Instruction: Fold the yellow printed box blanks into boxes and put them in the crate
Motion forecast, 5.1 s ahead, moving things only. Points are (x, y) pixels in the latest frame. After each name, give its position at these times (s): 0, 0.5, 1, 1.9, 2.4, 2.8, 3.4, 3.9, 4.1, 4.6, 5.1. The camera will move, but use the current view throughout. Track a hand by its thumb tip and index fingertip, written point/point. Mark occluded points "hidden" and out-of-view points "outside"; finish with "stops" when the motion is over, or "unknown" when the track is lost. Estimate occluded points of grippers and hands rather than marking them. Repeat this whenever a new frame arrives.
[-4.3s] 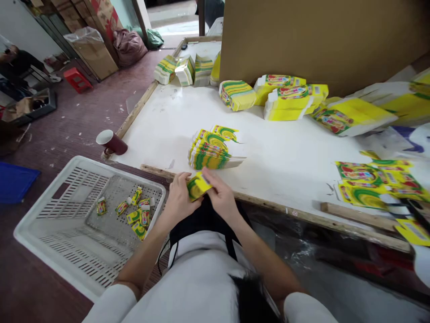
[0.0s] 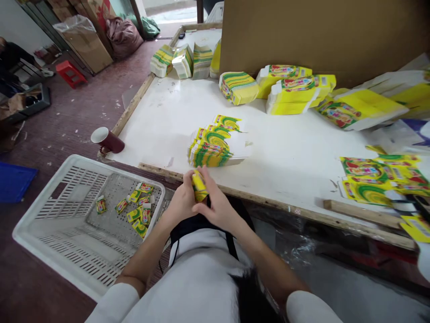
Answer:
yellow printed box blank: (199, 185) (193, 180) (180, 181) hidden hidden hidden hidden hidden hidden hidden hidden
yellow printed box blank: hidden hidden hidden (166, 179) (194, 181) (192, 177) (198, 182) (195, 187) (200, 186) (194, 179) (195, 183)
left hand: (204, 198)/(201, 178) (189, 182)/(176, 172) (170, 179)/(163, 172) (158, 178)/(174, 172) (170, 191)/(174, 163) (204, 192)/(189, 170) (204, 195)/(191, 172) (204, 199)/(204, 180) (205, 194)/(193, 169) (182, 175)/(169, 165) (183, 178)/(176, 171)
right hand: (195, 200)/(193, 172) (203, 188)/(197, 175) (200, 182)/(204, 157) (179, 208)/(182, 186) (209, 181)/(202, 182) (206, 191)/(203, 181) (210, 192)/(195, 182) (192, 198)/(193, 170) (205, 187)/(198, 168) (205, 190)/(196, 183) (198, 190)/(196, 174)

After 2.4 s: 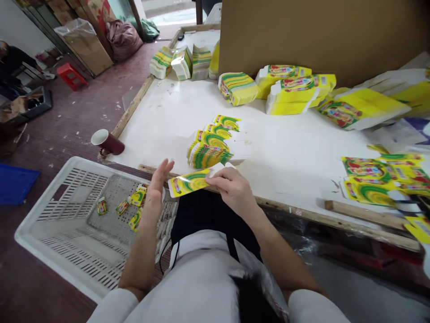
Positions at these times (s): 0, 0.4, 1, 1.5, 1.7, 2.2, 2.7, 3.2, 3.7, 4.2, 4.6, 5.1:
yellow printed box blank: (193, 182) (192, 179) (198, 183) (195, 188) (200, 188) (194, 180) (195, 185) (196, 184) hidden hidden hidden hidden
yellow printed box blank: hidden hidden hidden hidden hidden hidden hidden hidden (212, 144) (170, 178) (193, 179) (194, 182)
left hand: (170, 193)/(174, 165) (204, 194)/(189, 172) (204, 197)/(191, 173) (204, 201)/(204, 182) (205, 196)/(193, 171) (182, 177)/(169, 166) (183, 179)/(176, 172) (184, 178)/(177, 171) (139, 188)/(134, 182) (162, 172)/(179, 167) (180, 180)/(179, 170) (211, 193)/(196, 169)
right hand: (209, 182)/(202, 184) (206, 193)/(202, 182) (210, 194)/(195, 183) (192, 199)/(193, 172) (205, 188)/(198, 169) (205, 191)/(196, 184) (198, 192)/(196, 176) (195, 197)/(196, 176) (223, 153)/(223, 139) (187, 206)/(189, 184) (209, 179)/(204, 178) (209, 192)/(204, 182)

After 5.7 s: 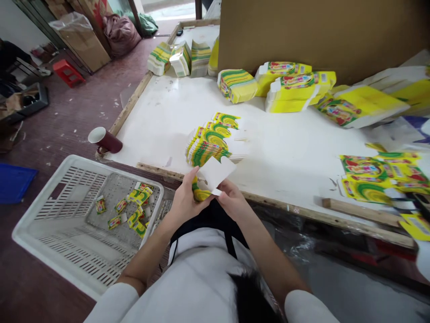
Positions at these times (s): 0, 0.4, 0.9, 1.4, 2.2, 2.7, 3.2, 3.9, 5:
yellow printed box blank: (210, 179) (209, 186) (199, 182) (198, 180) hidden hidden hidden hidden hidden
yellow printed box blank: hidden hidden hidden hidden (170, 177) (186, 177) (193, 174) (208, 178) (198, 174)
left hand: (211, 197)/(197, 169) (205, 199)/(207, 180) (205, 192)/(195, 170) (196, 187)/(188, 166) (162, 172)/(177, 164) (174, 184)/(175, 167) (204, 189)/(189, 163) (206, 193)/(199, 177) (196, 186)/(191, 167)
right hand: (220, 191)/(203, 180) (202, 195)/(199, 172) (204, 190)/(197, 173) (202, 187)/(200, 168) (186, 204)/(187, 180) (209, 176)/(203, 177) (207, 187)/(206, 173) (205, 176)/(199, 172) (206, 184)/(198, 179)

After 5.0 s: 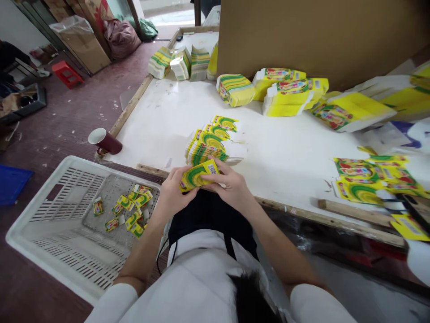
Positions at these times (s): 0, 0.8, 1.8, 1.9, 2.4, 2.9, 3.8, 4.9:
yellow printed box blank: (200, 175) (190, 177) hidden hidden hidden hidden hidden hidden
yellow printed box blank: hidden hidden (174, 176) (168, 177) (181, 180) (188, 178) (204, 187) (204, 181)
left hand: (197, 187)/(192, 168) (178, 180)/(164, 166) (163, 173)/(183, 164) (155, 174)/(179, 168) (186, 185)/(177, 171) (178, 176)/(181, 174) (208, 201)/(196, 171) (202, 195)/(196, 174)
right hand: (207, 185)/(199, 180) (198, 185)/(199, 161) (184, 200)/(187, 190) (181, 203)/(184, 190) (197, 187)/(196, 178) (198, 184)/(195, 180) (209, 174)/(205, 180) (209, 185)/(205, 164)

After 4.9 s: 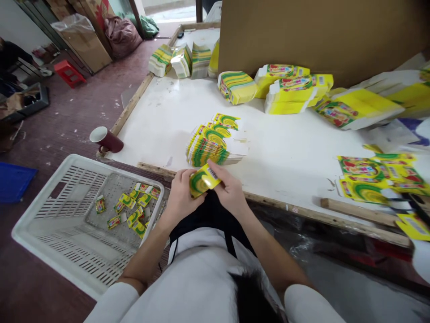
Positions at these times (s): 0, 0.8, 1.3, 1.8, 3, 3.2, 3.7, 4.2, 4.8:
yellow printed box blank: (204, 179) (178, 178) hidden hidden hidden hidden hidden hidden hidden
yellow printed box blank: hidden hidden (210, 142) (207, 147) (197, 180) (196, 174) (204, 190) (197, 176) (203, 185)
left hand: (202, 193)/(196, 172) (176, 188)/(170, 170) unknown
right hand: (209, 183)/(205, 162) (200, 180)/(204, 153) (219, 154)/(218, 143) (216, 168)/(221, 148) (209, 186)/(197, 186) (208, 187)/(197, 183) (208, 177)/(201, 178) (215, 192)/(197, 176) (197, 192)/(195, 169)

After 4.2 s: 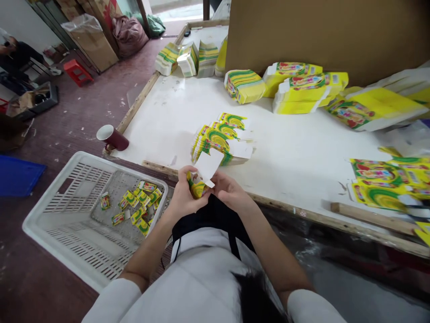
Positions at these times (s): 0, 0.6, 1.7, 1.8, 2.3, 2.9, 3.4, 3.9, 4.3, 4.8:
yellow printed box blank: (202, 176) (207, 185) (203, 176) (200, 176) (199, 179) (186, 180) hidden hidden hidden hidden
yellow printed box blank: hidden hidden hidden hidden hidden hidden (214, 140) (175, 175) (191, 179) (198, 186)
left hand: (209, 195)/(198, 172) (207, 200)/(209, 176) (200, 184)/(185, 168) (194, 179)/(182, 169) (193, 179)/(179, 167) (179, 179)/(170, 171) (145, 179)/(135, 173) (167, 169)/(182, 168) (181, 176)/(185, 170) (207, 193)/(200, 171)
right hand: (220, 193)/(201, 175) (201, 192)/(200, 169) (209, 184)/(206, 176) (209, 186)/(205, 178) (207, 189)/(206, 179) (192, 187)/(189, 164) (223, 154)/(222, 140) (190, 201)/(190, 183) (208, 181)/(204, 179) (208, 182)/(215, 160)

